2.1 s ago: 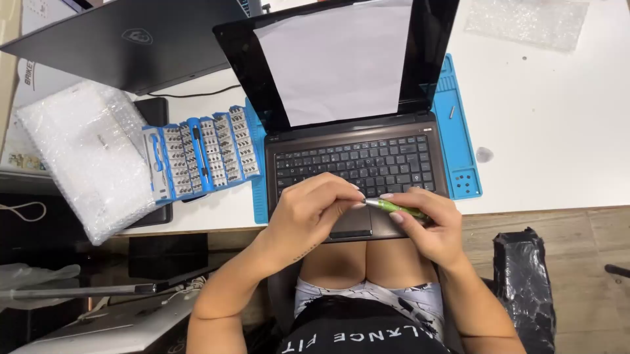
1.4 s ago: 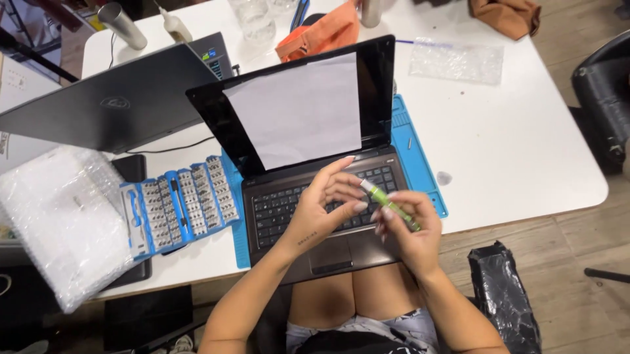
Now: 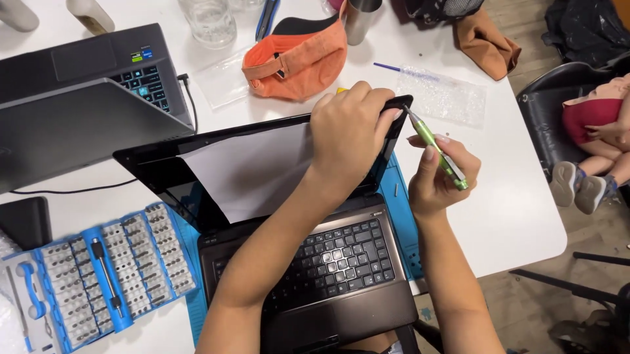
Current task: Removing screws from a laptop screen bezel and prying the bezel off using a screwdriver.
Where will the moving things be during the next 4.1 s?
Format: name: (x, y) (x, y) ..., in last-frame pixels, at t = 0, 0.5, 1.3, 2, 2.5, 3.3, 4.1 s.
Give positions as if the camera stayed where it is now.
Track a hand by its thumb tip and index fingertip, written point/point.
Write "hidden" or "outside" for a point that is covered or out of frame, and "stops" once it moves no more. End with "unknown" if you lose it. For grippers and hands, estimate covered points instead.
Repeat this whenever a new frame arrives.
green precision screwdriver: (435, 148) (431, 150) (435, 147) (439, 146) (426, 156) (417, 126) (432, 132)
left hand: (398, 107)/(389, 95) (397, 108)/(388, 94) (396, 110)/(388, 95) (402, 113)/(389, 93) (395, 97)/(408, 104) (396, 114)/(393, 96) (404, 113)/(391, 114)
right hand: (429, 145)/(438, 141) (426, 144)/(435, 142) (425, 137)/(433, 139) (426, 133)/(434, 131) (408, 155)/(421, 132) (422, 141)/(424, 133) (429, 138)/(443, 160)

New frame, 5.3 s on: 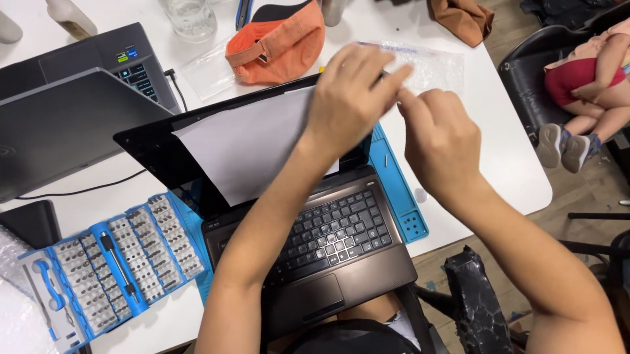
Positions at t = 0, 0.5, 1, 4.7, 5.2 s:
left hand: (396, 75)/(404, 65) (396, 99)/(409, 82) (390, 89)/(398, 80) (130, 253)/(124, 248) (149, 250)/(134, 245)
right hand: (416, 101)/(405, 91) (401, 119)/(403, 117) (410, 114)/(414, 111) unknown

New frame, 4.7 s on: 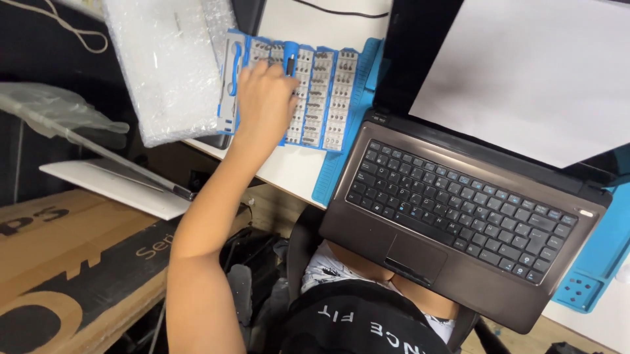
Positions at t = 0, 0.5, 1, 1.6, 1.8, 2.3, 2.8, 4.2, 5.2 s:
left hand: (294, 99)/(294, 91) (312, 110)/(303, 95) (442, 124)/(438, 124) outside outside outside outside outside (476, 63)/(491, 46)

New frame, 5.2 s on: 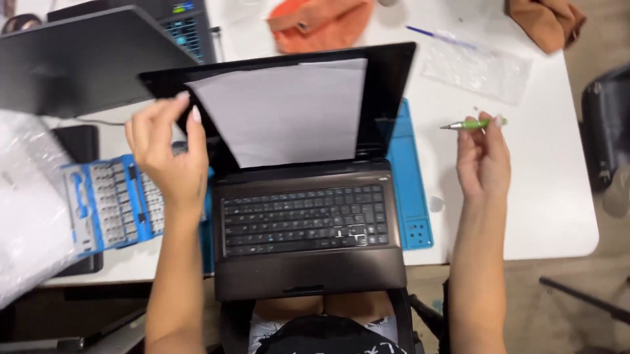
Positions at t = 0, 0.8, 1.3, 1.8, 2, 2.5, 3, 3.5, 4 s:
green precision screwdriver: (474, 124) (224, 151) (150, 127) (135, 124) (133, 125) (98, 118) (125, 111) (112, 104) (115, 103)
left hand: (195, 108)/(190, 97) (128, 78)/(130, 66) (137, 85)/(138, 67) (141, 85)/(142, 66) (142, 86)/(143, 67) (148, 87)/(142, 66) (138, 88)/(135, 88) (128, 95)/(123, 95) (125, 101)/(118, 100)
right hand: (493, 120)/(483, 116) (227, 158)/(229, 151) (151, 140)/(153, 134) (137, 134)/(134, 133) (134, 134)/(131, 133) (96, 137)/(104, 135) (118, 140)/(104, 133) (104, 154)/(97, 141) (128, 158)/(111, 148)

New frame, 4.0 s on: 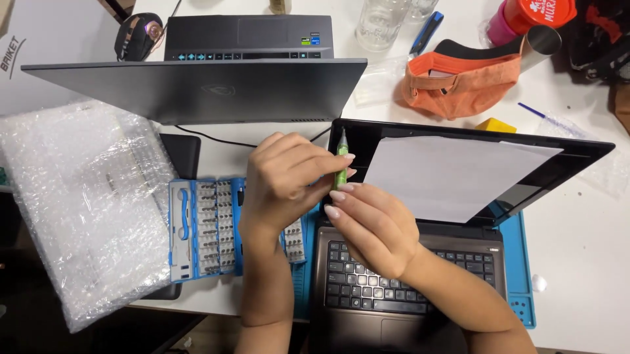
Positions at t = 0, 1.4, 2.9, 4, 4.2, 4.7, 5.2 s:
green precision screwdriver: (342, 163) (336, 171) (344, 168) (342, 168) (339, 171) (342, 175) (335, 181)
left hand: (345, 160)/(350, 162) (334, 171)/(345, 168) (346, 179)/(355, 169) (350, 177)/(352, 165) (348, 172)/(348, 161) (352, 173)/(348, 163) (351, 165)/(341, 165)
right hand: (344, 223)/(328, 209) (337, 225)/(327, 221) (326, 226)/(322, 217) (319, 220)/(314, 212) (328, 226)/(318, 221) (322, 224)/(320, 222) (319, 219)/(324, 213)

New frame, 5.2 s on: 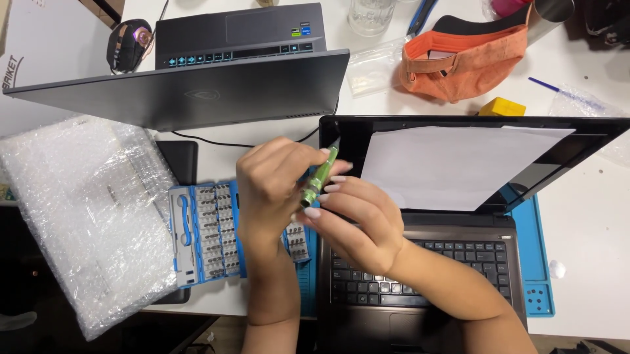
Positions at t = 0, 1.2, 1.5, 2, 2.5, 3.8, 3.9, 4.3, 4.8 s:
green precision screwdriver: (320, 175) (468, 257) (563, 286) (611, 315) outside (624, 296) stops
left hand: (338, 157)/(326, 158) (399, 266)/(393, 247) (351, 252)/(349, 248) (347, 245)/(346, 247) (416, 256)/(414, 253) (516, 192)/(514, 207) (516, 194)/(513, 208) (557, 203)/(555, 212) (492, 144)/(498, 118)
right hand: (306, 215)/(308, 209) (437, 264)/(442, 259) (525, 285)/(529, 281) (591, 309)/(589, 308) (608, 295)/(607, 292) (595, 289)/(594, 294) stops

